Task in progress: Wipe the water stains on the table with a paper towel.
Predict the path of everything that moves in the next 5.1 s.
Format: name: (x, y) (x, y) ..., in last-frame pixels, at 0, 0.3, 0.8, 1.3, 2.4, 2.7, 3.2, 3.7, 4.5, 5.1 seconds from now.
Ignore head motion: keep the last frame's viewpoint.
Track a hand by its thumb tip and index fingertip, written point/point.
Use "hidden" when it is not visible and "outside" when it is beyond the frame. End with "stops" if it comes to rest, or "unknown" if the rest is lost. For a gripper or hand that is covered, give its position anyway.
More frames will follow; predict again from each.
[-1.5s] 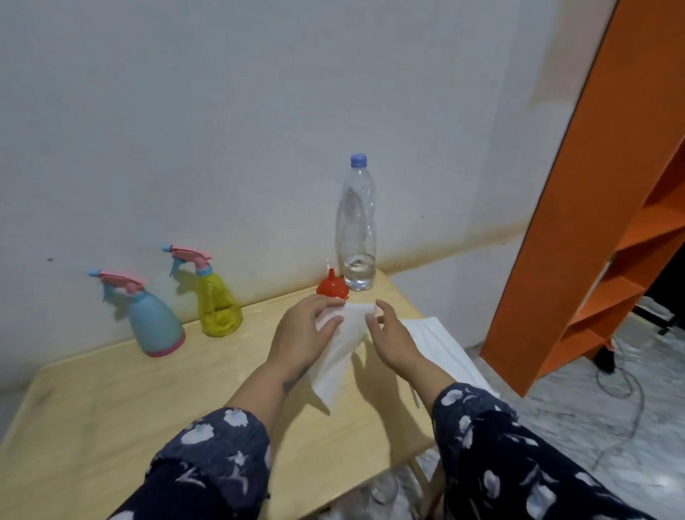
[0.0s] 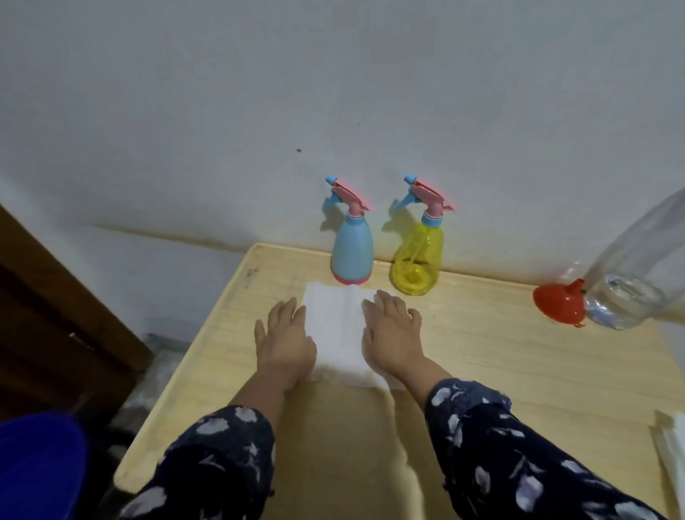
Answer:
white paper towel: (341, 332) (341, 325) (334, 329) (319, 400) (296, 464) outside (340, 465) (418, 317) (414, 314) (412, 406)
left hand: (308, 332)/(304, 302) (340, 334)/(336, 294) (317, 361)/(325, 312) (295, 453)/(305, 379) (262, 501)/(279, 440) outside/(267, 491) (311, 502)/(324, 430) (401, 342)/(398, 309) (394, 328)/(395, 302) (395, 465)/(391, 394)
right hand: (371, 328)/(367, 304) (349, 328)/(356, 299) (343, 350)/(355, 315) (339, 437)/(346, 388) outside/(332, 463) outside/(328, 513) outside/(392, 463) (441, 348)/(447, 317) (433, 339)/(439, 312) (431, 463)/(445, 400)

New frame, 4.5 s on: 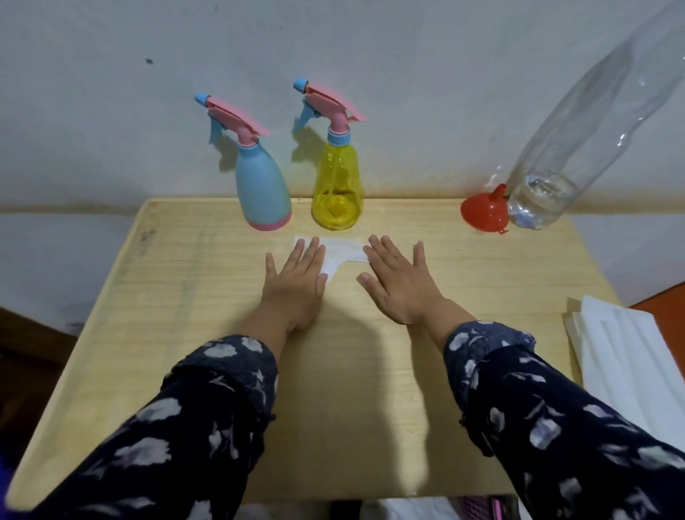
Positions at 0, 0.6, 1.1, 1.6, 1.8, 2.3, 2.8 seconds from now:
white paper towel: (341, 251) (342, 348) (346, 455) (360, 446) (366, 479) (410, 391) (428, 239)
left hand: (321, 270)/(321, 242) (328, 411)/(322, 339) outside/(327, 435) (341, 518)/(325, 437) outside/(330, 465) (384, 438)/(375, 374) (409, 263)/(397, 235)
right hand: (363, 273)/(368, 244) (366, 398)/(378, 333) outside/(390, 423) (406, 518)/(405, 426) outside/(407, 450) (457, 434)/(461, 380) (459, 260)/(461, 234)

